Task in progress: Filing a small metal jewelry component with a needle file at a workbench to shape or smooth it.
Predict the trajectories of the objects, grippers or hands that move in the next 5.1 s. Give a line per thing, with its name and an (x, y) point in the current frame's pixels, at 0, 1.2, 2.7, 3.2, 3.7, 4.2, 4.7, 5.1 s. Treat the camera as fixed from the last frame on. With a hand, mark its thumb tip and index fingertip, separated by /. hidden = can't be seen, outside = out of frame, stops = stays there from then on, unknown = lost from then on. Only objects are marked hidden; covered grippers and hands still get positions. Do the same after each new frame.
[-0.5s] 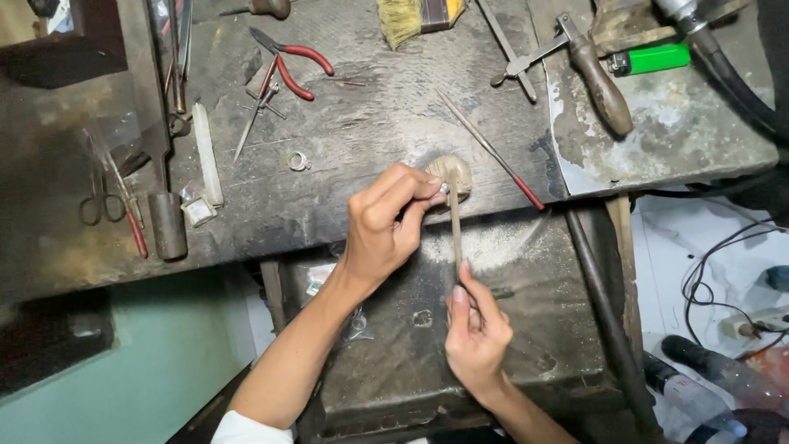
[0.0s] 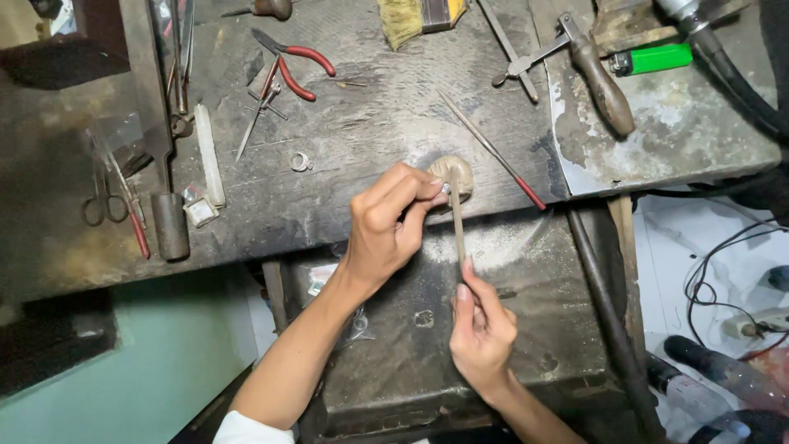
flat steel hand file: (460, 244) (441, 157) (453, 203) (453, 232) (453, 240) (454, 240) (452, 243) (455, 209)
right hand: (467, 284)/(459, 261) (466, 224)/(455, 187) (454, 262)/(447, 237) (452, 277)/(447, 252) (454, 289)/(452, 263) (462, 287)/(452, 263) (461, 291)/(450, 266) (457, 269)/(445, 244)

